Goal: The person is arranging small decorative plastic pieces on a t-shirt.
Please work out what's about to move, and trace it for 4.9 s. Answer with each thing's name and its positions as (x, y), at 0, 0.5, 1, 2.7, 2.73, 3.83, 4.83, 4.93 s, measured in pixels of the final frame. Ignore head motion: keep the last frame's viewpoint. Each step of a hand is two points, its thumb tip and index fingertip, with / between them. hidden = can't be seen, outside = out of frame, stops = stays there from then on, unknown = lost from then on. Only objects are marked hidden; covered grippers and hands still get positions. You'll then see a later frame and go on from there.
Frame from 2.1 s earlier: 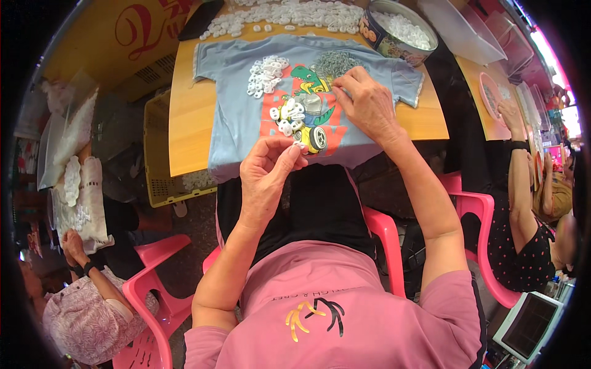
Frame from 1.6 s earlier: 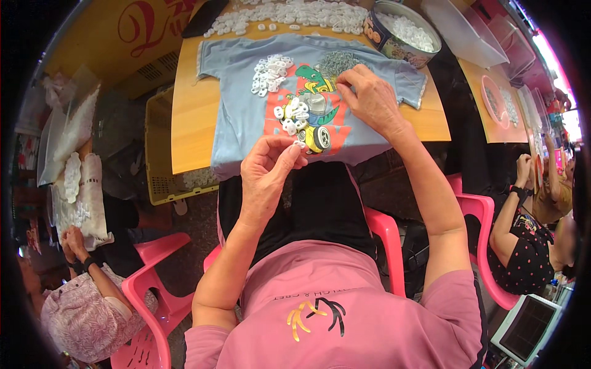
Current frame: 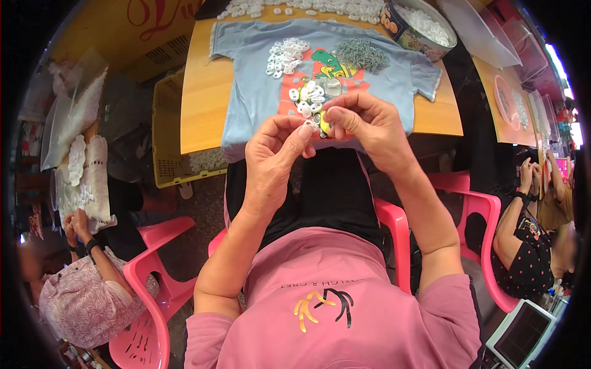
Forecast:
small white plastic insert: (310, 125) (317, 132) (315, 132) (338, 157) (339, 157) (282, 129) (295, 121) (295, 121)
white oval plastic shell: hidden hidden hidden hidden hidden (288, 90) (309, 115) (308, 116)
left hand: (307, 128)/(305, 122) (315, 135)/(313, 129) (314, 135)/(312, 131) (337, 162)/(331, 163) (337, 163)/(331, 163) (280, 131)/(287, 136) (293, 124)/(298, 127) (294, 125)/(297, 129)
right hand: (334, 111)/(326, 106) (331, 121)/(324, 123) (324, 128)/(324, 129) (344, 166)/(352, 157) (343, 167)/(352, 158) (290, 90)/(291, 86) (322, 111)/(313, 112) (323, 114)/(313, 112)

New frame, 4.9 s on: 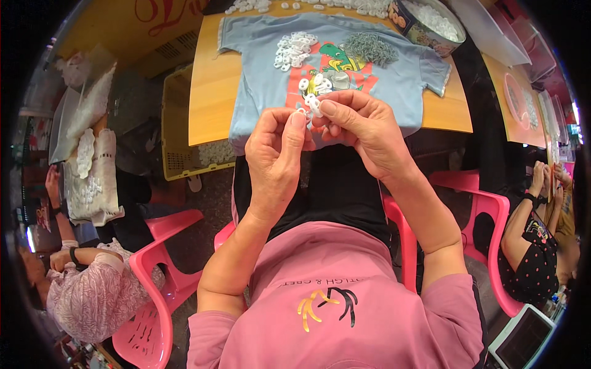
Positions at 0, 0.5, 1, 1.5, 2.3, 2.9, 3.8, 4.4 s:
small white plastic insert: (301, 113) (304, 116) (307, 114) (307, 121) (302, 143) (168, 100) hidden hidden
white oval plastic shell: (315, 107) (316, 107) (313, 111) (311, 115) (302, 142) (168, 100) hidden hidden
small white plastic insert: hidden hidden hidden hidden hidden hidden (296, 65) (314, 100)
left hand: (300, 116)/(304, 120) (303, 119)/(306, 122) (304, 120)/(309, 123) (305, 125)/(310, 128) (304, 151)/(328, 133) (178, 99)/(171, 84) (280, 124)/(276, 103) (314, 109)/(311, 106)
right hand: (329, 105)/(320, 103) (328, 107)/(321, 96) (324, 117)/(320, 104) (321, 120)/(320, 114) (319, 139)/(312, 94) (346, 99)/(337, 83) (302, 67)/(302, 58) (327, 104)/(320, 97)

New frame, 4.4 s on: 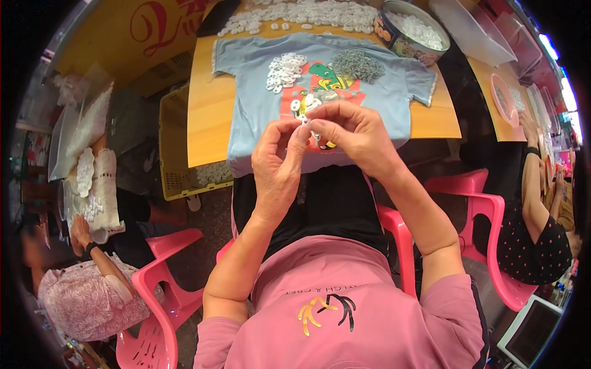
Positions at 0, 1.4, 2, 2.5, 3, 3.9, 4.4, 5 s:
small white plastic insert: (305, 121) (317, 149) (322, 147) (324, 149) (322, 148) (322, 149) (318, 151) (309, 151)
left hand: (305, 130)/(303, 127) (315, 154)/(315, 149) (318, 150)/(320, 147) (320, 152)/(321, 147) (319, 151)/(320, 146) (318, 153)/(320, 150) (316, 153)/(317, 150) (306, 153)/(308, 150)
right hand: (317, 125)/(310, 117) (348, 77)/(349, 72) (360, 81)/(360, 74) (345, 83)/(347, 79) (348, 83)/(349, 78) (362, 88)/(361, 84) (349, 94)/(349, 89) (347, 91)/(341, 83)

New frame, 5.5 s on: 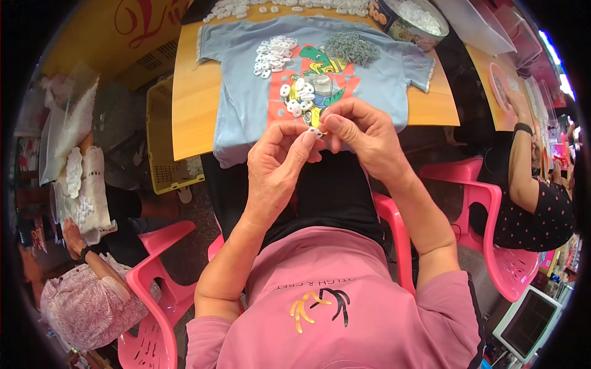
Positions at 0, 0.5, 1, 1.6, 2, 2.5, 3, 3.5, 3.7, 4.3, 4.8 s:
small white plastic insert: (316, 133) (329, 137) (326, 135) (321, 133) (313, 129) (322, 140) (317, 131) (326, 142) (327, 146) (324, 141) (324, 152)
left hand: (311, 136)/(311, 131) (325, 141)/(324, 137) (323, 139)/(321, 135) (320, 136)/(317, 138) (309, 129)/(311, 129) (317, 140)/(317, 140) (316, 133)/(316, 136) (321, 141)/(322, 145) (322, 145)/(325, 151) (324, 147)/(326, 148) (320, 152)/(319, 158)
right hand: (332, 119)/(324, 120) (344, 125)/(332, 129) (339, 125)/(328, 127) (330, 134)/(330, 136) (334, 129)/(326, 123) (334, 139)/(339, 131) (326, 136)/(328, 135) (336, 144)/(340, 138) (338, 144)/(341, 142) (332, 148)/(339, 148) (329, 150)/(337, 145)

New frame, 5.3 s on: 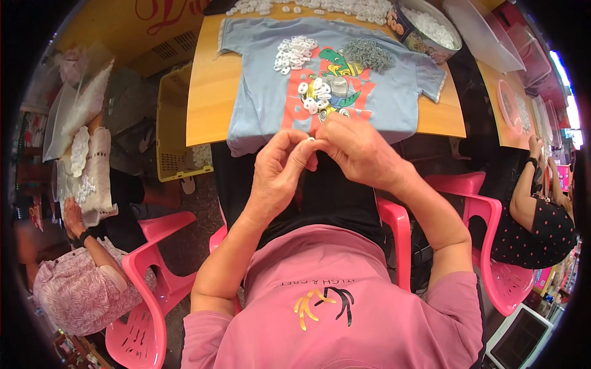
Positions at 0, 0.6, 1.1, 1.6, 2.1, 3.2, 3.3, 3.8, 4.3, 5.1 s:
small white plastic insert: (311, 139) (276, 124) (292, 126) (312, 127) (314, 121) (316, 130) (309, 141) (289, 149) (186, 107) hidden
white oval plastic shell: hidden (294, 82) (308, 115) (324, 119) (324, 120) (316, 128) (309, 139) (289, 149) (186, 107) hidden
left hand: (311, 143)/(313, 145) (273, 126)/(279, 130) (288, 128)/(294, 131) (308, 130)/(311, 130) (314, 127)/(314, 128) (307, 139)/(311, 109) (304, 148)/(323, 120) (292, 159)/(316, 141) (195, 105)/(195, 92) (268, 122)/(265, 104)
right hand: (321, 143)/(328, 141) (303, 84)/(297, 78) (318, 106)/(305, 110) (335, 111)/(319, 106) (333, 119)/(323, 105) (330, 120)/(323, 86) (323, 134)/(324, 86) (301, 152)/(317, 94) (334, 115)/(327, 93) (286, 68)/(295, 64)

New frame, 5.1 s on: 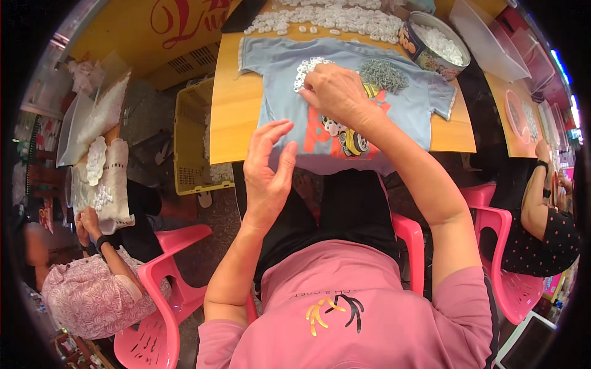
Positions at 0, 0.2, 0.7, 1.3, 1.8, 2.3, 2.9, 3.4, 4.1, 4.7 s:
small white plastic insert: (300, 89) (311, 84) (322, 123) (334, 134) (337, 137) (335, 138) (334, 139) (329, 140) (342, 143) (343, 144)
small metal spring: hidden hidden hidden hidden hidden hidden hidden (375, 82) (345, 136) (344, 138)
left hand: (291, 143)/(288, 126) (301, 143)/(301, 130) (320, 131)/(314, 119) (332, 142)/(332, 133) (333, 142)/(332, 137) (332, 143)/(330, 137) (331, 143)/(329, 138) (328, 142)/(326, 138) (340, 147)/(336, 141) (343, 149)/(339, 144)
right hand: (305, 89)/(314, 85) (311, 85)/(319, 85) (332, 119)/(325, 123) (343, 139)/(341, 130) (386, 95)/(385, 89) (382, 93)/(384, 91) (382, 94)/(386, 92) (383, 91)/(381, 82) (356, 135)/(345, 135) (355, 142)/(349, 141)

